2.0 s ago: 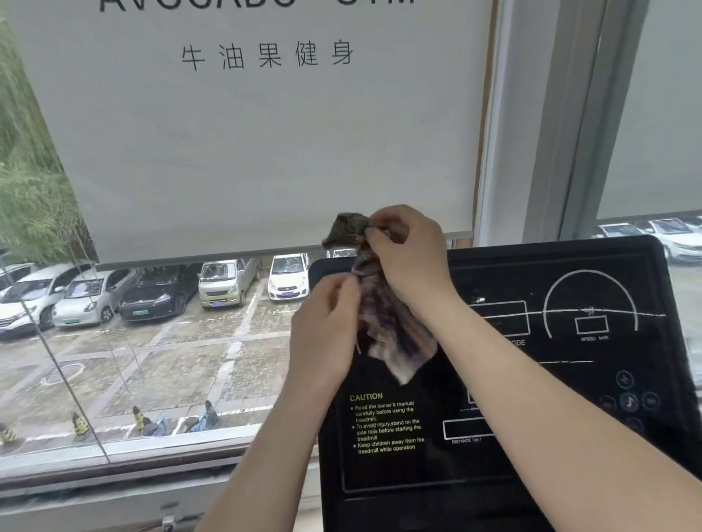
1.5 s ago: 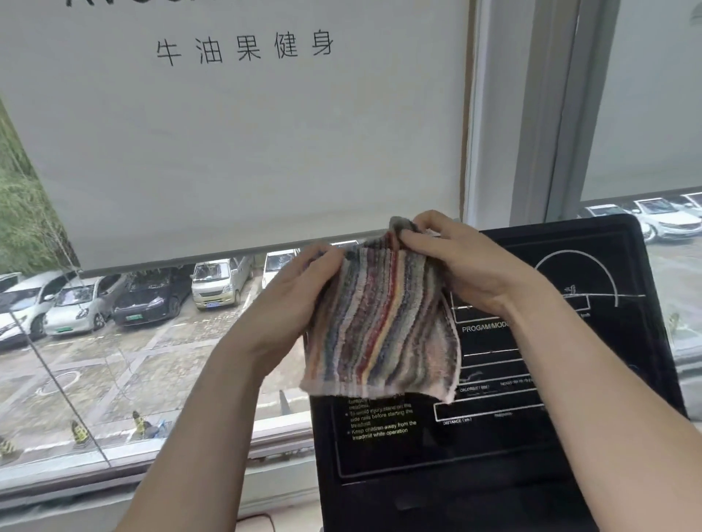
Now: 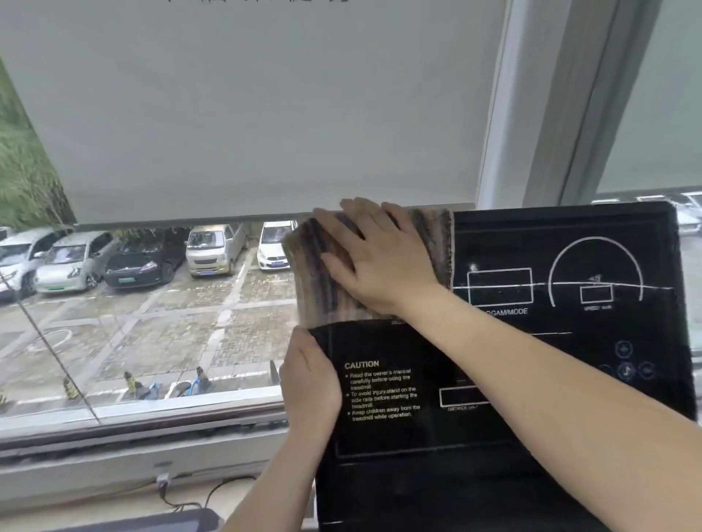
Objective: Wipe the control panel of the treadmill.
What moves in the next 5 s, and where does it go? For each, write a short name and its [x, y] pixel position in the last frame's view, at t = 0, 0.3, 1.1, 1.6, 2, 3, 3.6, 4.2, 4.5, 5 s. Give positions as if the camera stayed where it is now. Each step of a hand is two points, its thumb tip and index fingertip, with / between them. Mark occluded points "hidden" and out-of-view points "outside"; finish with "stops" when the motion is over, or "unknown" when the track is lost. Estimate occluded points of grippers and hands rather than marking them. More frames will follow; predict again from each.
striped multicolor cleaning cloth: [367, 263] [497, 232] [426, 275] [414, 360] [398, 324] [411, 314] [501, 359] [637, 394] [654, 348] [683, 303]
left hand: [298, 332]/[321, 348] [301, 330]/[323, 345] [297, 330]/[328, 344] [296, 338]/[316, 358] [295, 336]/[315, 356] [298, 341]/[319, 359] [347, 352]/[304, 335] [631, 428]/[637, 391] [645, 386]/[656, 316] [683, 385]/outside
right hand: [333, 255]/[330, 219] [458, 208]/[462, 210] [365, 288]/[357, 243] [376, 331]/[377, 286] [335, 289]/[341, 266] [372, 268]/[385, 225] [461, 326]/[468, 282] [583, 386]/[584, 337] [609, 311]/[615, 266] [657, 310]/[659, 306]

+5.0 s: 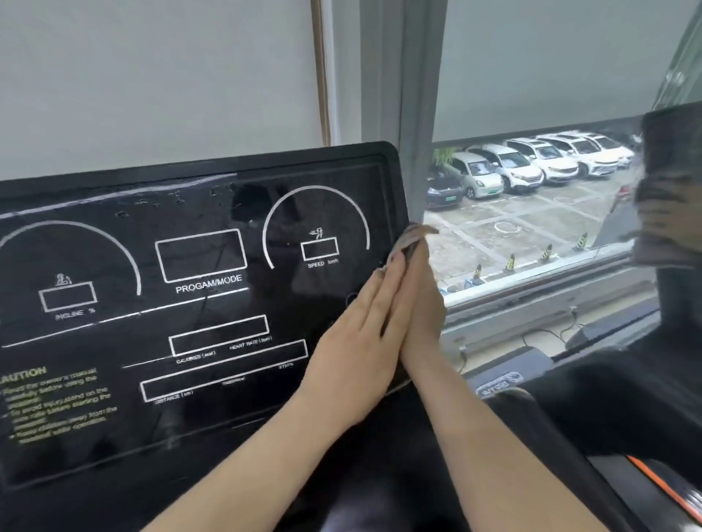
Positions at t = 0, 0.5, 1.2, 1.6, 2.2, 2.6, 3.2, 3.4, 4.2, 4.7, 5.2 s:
striped multicolor cleaning cloth: [412, 247] [394, 271] [248, 219] [320, 201] [76, 242] outside outside outside outside [36, 433] outside
left hand: [385, 331]/[406, 276] [367, 249]/[385, 197] [169, 141]/[184, 115] [380, 136]/[361, 143] [94, 155]/[98, 185] outside outside outside outside [2, 486]/[17, 462] outside
right hand: [392, 257]/[395, 253] [385, 176]/[385, 184] [219, 115]/[238, 130] [394, 130]/[377, 162] [75, 145]/[102, 137] outside outside outside [48, 447]/[32, 448] [33, 390]/[64, 330] outside

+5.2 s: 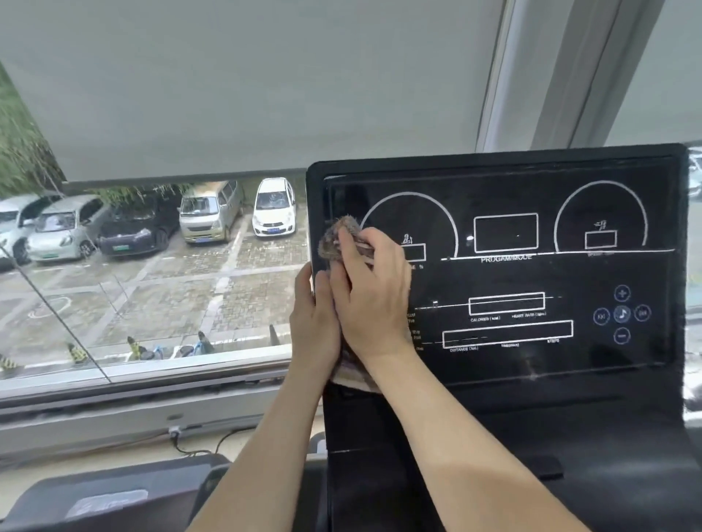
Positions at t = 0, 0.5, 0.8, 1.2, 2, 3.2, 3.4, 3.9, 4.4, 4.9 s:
striped multicolor cleaning cloth: [351, 296] [426, 287] [454, 307] [422, 357] [557, 362] [577, 313] [630, 272] [640, 305] [656, 459] outside
left hand: [321, 271]/[323, 265] [320, 275]/[319, 266] [321, 282]/[315, 268] [334, 300]/[309, 283] [541, 389]/[544, 363] [549, 394]/[545, 337] [553, 400]/[549, 343] [536, 434]/[549, 402] [533, 481]/[545, 441] outside
right hand: [344, 258]/[344, 233] [446, 231]/[436, 205] [475, 253]/[469, 231] [433, 310]/[424, 294] [543, 307]/[529, 288] [575, 297]/[572, 256] [637, 236]/[638, 196] [658, 275]/[655, 230] [665, 437]/[632, 398] outside/[640, 530]

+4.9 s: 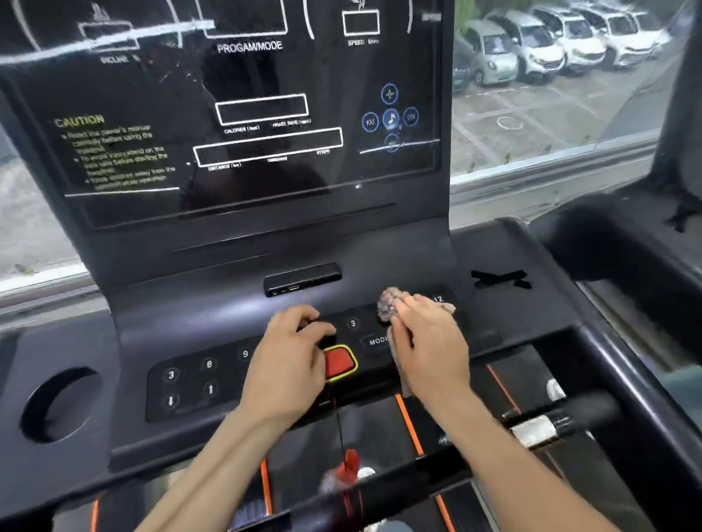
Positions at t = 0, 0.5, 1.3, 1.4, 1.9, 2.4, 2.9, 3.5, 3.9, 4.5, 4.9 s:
striped multicolor cleaning cloth: [400, 318] [409, 336] [429, 324] [367, 335] [348, 352] [281, 388] [171, 405] [177, 392] [113, 443] [251, 377] [276, 373]
left hand: [309, 353]/[330, 334] [353, 392]/[338, 337] [349, 387]/[334, 345] [341, 385]/[331, 350] [291, 402]/[299, 377] [233, 408]/[245, 393] [144, 411]/[143, 399] [117, 433]/[111, 418] [87, 456]/[90, 404] [209, 424]/[212, 411] [247, 421]/[247, 414]
right hand: [398, 316]/[394, 303] [416, 320]/[409, 305] [431, 316]/[432, 301] [372, 340]/[369, 321] [357, 345]/[359, 322] [297, 388]/[290, 361] [178, 412]/[175, 381] [177, 352]/[152, 338] [110, 435]/[108, 413] [237, 419]/[228, 394] [295, 412]/[266, 390]

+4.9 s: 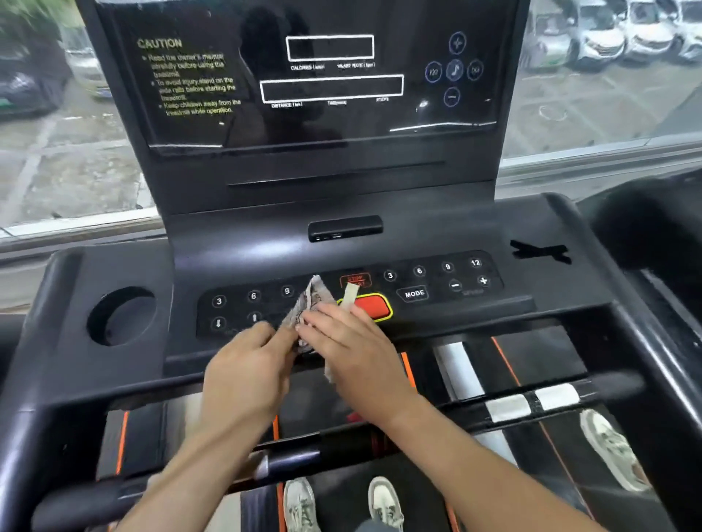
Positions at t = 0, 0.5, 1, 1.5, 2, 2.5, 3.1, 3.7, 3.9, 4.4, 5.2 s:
striped multicolor cleaning cloth: [316, 310] [510, 281] [481, 298] [359, 259] [286, 308] [181, 339] [395, 337] [510, 284] [515, 284] [514, 259] [389, 333]
left hand: [288, 347]/[287, 343] [485, 303]/[483, 312] [443, 293]/[447, 290] [299, 321]/[289, 293] [169, 399]/[178, 340] [178, 394]/[182, 376] [383, 362]/[377, 355] [487, 342]/[513, 293] [481, 343]/[504, 289] [475, 330]/[478, 292] [258, 387]/[274, 363]
right hand: [331, 348]/[304, 325] [512, 297]/[495, 277] [486, 293]/[474, 272] [338, 249]/[366, 207] [279, 304]/[287, 271] [205, 383]/[193, 365] [409, 351]/[389, 343] [536, 288]/[521, 268] [525, 262]/[509, 244] [510, 242]/[507, 224] [396, 348]/[375, 331]

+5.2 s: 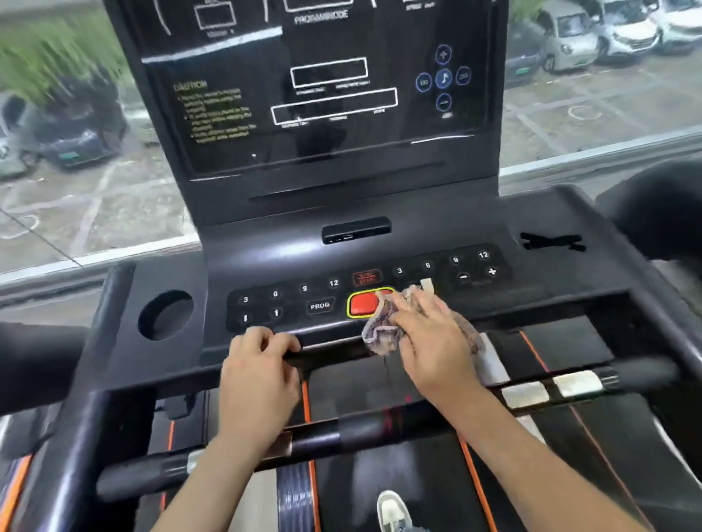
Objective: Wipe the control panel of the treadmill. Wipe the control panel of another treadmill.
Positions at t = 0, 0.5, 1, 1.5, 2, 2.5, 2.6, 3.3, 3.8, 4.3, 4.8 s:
striped multicolor cleaning cloth: [400, 324] [215, 349] [208, 302] [190, 330] [198, 352] [255, 353] [215, 420] outside hidden hidden hidden
left hand: [281, 376]/[294, 353] [168, 383]/[168, 332] [169, 358]/[176, 319] [155, 361]/[177, 325] [177, 382]/[180, 333] [251, 432]/[249, 372] [229, 456]/[227, 410] outside unknown
right hand: [408, 337]/[388, 323] [194, 367]/[190, 344] [186, 275]/[199, 258] [168, 316]/[184, 287] [194, 375]/[174, 344] [274, 374]/[254, 343] [235, 418]/[219, 410] outside unknown

